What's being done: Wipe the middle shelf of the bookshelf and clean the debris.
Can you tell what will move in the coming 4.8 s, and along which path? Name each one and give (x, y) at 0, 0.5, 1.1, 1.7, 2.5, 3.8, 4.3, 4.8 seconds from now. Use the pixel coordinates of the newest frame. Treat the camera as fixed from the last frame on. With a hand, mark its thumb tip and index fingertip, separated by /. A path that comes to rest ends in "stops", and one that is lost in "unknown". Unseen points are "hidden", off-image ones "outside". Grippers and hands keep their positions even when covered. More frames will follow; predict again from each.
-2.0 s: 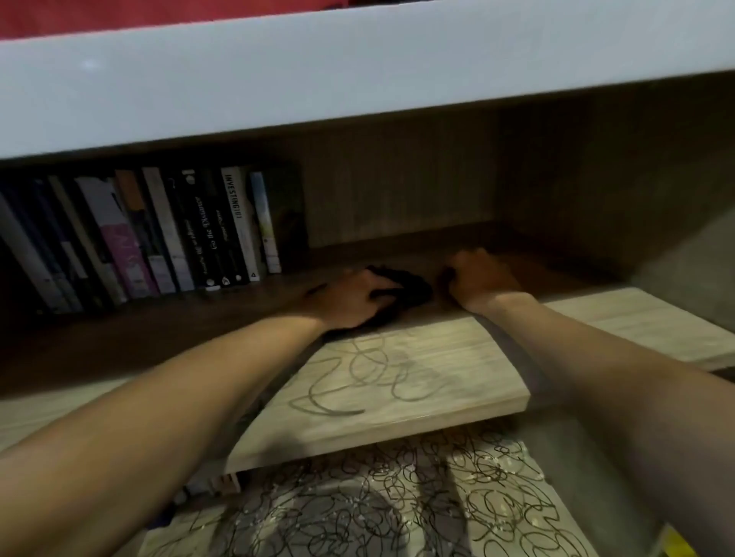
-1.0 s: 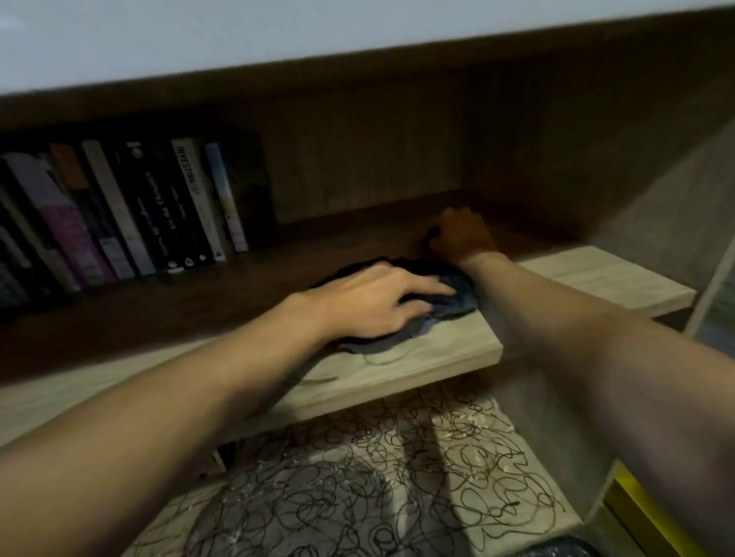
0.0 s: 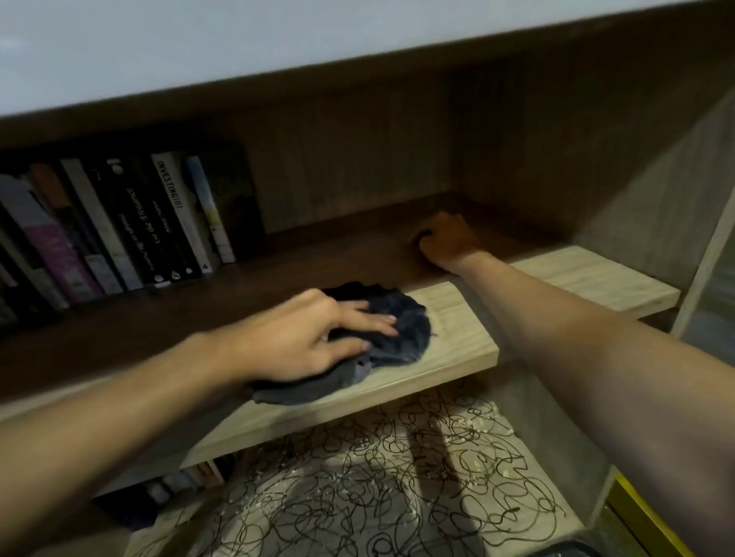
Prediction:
dark gray cleaning cloth: (356, 340) (393, 302) (390, 247) (451, 325) (389, 320) (486, 323) (403, 272) (392, 288)
left hand: (374, 341)/(408, 326) (427, 298)/(444, 280) (402, 196)/(410, 200) (454, 308)/(476, 288) (392, 300)/(405, 288) (490, 305)/(510, 276) (415, 279)/(423, 268) unknown
right hand: (423, 240)/(410, 242) (419, 243)/(415, 238) (487, 243)/(489, 243) (486, 240)/(489, 236) (483, 238)/(486, 238) (487, 237)/(485, 230) (485, 236)/(484, 233) (486, 236)/(483, 236)

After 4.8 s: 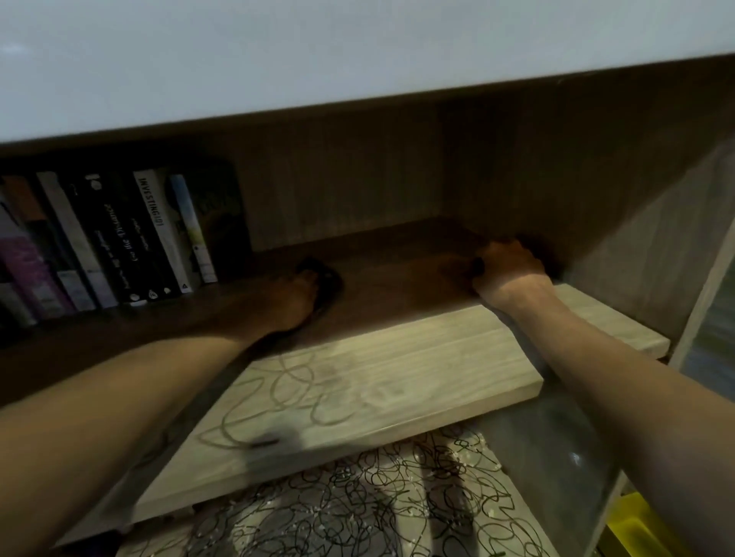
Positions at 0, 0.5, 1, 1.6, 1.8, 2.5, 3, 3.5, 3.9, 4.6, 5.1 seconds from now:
dark gray cleaning cloth: (374, 321) (361, 339) (379, 379) (386, 272) (481, 385) (474, 393) (474, 379) (453, 328) (433, 313) (489, 330) (487, 345)
right hand: (473, 269)/(470, 268) (471, 268)/(472, 269) (469, 277)/(476, 278) (479, 255)/(477, 254) (477, 256)/(480, 251) (479, 260)/(479, 255) (468, 277)/(469, 271) (503, 274)/(510, 262) (484, 265)/(494, 264) (483, 256)/(484, 257) (486, 263)/(485, 259)

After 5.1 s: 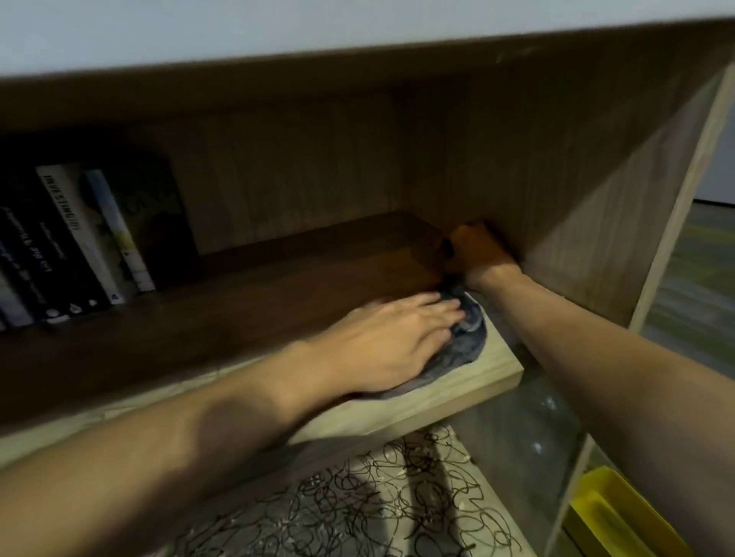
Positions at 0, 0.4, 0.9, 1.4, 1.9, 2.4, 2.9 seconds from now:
dark gray cleaning cloth: (442, 345) (434, 319) (342, 274) (435, 311) (302, 316) (278, 311) (261, 320)
left hand: (453, 324)/(472, 298) (441, 312)/(453, 293) (345, 264)/(351, 255) (427, 296)/(443, 281) (303, 267)/(315, 244) (113, 333)/(123, 329) (111, 337)/(107, 330)
right hand: (444, 257)/(443, 253) (446, 251)/(445, 252) (435, 245)/(439, 254) (447, 249)/(446, 243) (436, 254)/(444, 250) (226, 307)/(272, 285) (227, 315)/(223, 295)

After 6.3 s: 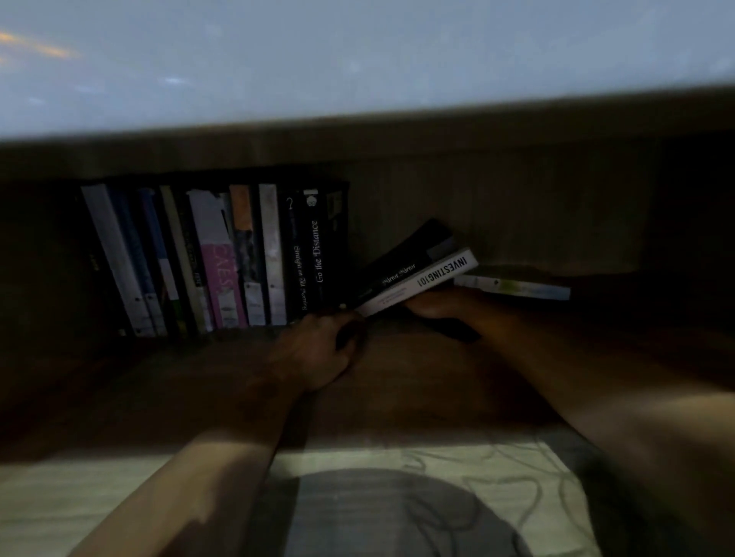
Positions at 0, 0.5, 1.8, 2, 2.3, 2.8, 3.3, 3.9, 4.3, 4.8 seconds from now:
dark gray cleaning cloth: (450, 325) (452, 338) (406, 369) (390, 386) (367, 381) (405, 381) (391, 505) (477, 438) (513, 407) (539, 412)
white Investing 101 book: (418, 284) (407, 288) (410, 315) stops
thin black paperback book: (399, 269) (395, 271) (403, 288) stops
left hand: (360, 332)/(367, 314) (365, 328)/(371, 305) (292, 343)/(310, 325) (292, 344)/(309, 327) (281, 346)/(304, 329) (229, 386)/(243, 354) (240, 407)/(258, 383) (297, 396)/(310, 377) (332, 389)/(343, 363) (338, 384)/(345, 369)
right hand: (399, 297)/(402, 284) (398, 308)/(396, 299) (385, 364)/(361, 349) (375, 377)/(350, 360) (347, 380)/(326, 364) (354, 369)/(341, 356) (346, 491)/(310, 461) (418, 403)/(399, 389) (442, 374)/(427, 358) (465, 377)/(438, 362)

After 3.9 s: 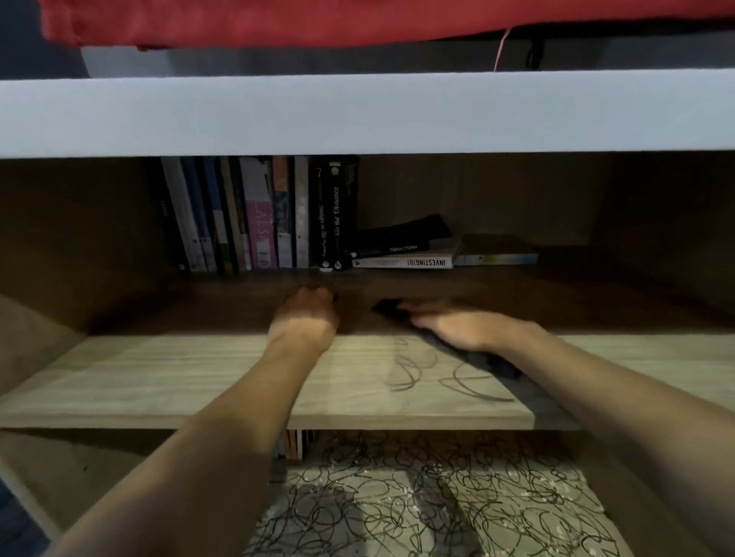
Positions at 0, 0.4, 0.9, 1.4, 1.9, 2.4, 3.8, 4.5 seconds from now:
dark gray cleaning cloth: (442, 335) (468, 318) (483, 322) (450, 356) (486, 338) (444, 362) (409, 303) (474, 318)
left hand: (325, 305)/(331, 297) (348, 303)/(354, 290) (353, 299)/(356, 293) (358, 299)/(359, 291) (346, 302)/(358, 292) (346, 306)/(362, 293) (425, 310)/(426, 291) (477, 316)/(482, 314)
right hand: (405, 310)/(393, 307) (423, 294)/(414, 288) (438, 297)/(421, 291) (418, 327)/(403, 318) (439, 307)/(424, 306) (408, 342)/(385, 332) (503, 298)/(483, 275) (581, 305)/(580, 299)

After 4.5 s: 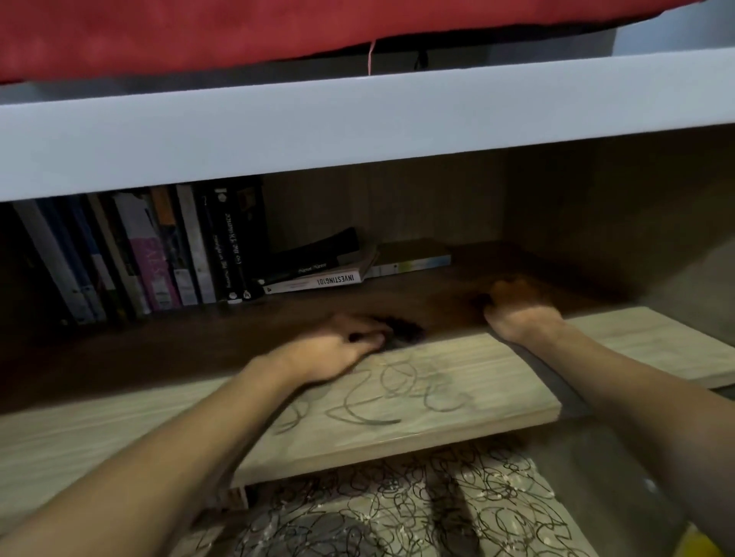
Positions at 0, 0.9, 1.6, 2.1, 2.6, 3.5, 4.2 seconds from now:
dark gray cleaning cloth: (379, 333) (451, 314) (399, 365) (325, 327) (424, 381) (443, 387) (430, 400)
left hand: (379, 331)/(389, 327) (443, 311)/(454, 309) (402, 362)/(416, 357) (340, 318)/(349, 310) (450, 386)/(469, 373) (476, 391)/(493, 378) (465, 419)/(481, 427)
right hand: (481, 303)/(483, 297) (489, 297)/(485, 289) (482, 320)/(483, 316) (453, 313)/(450, 307) (471, 311)/(453, 309) (472, 313)/(458, 304) (470, 315)/(452, 310)

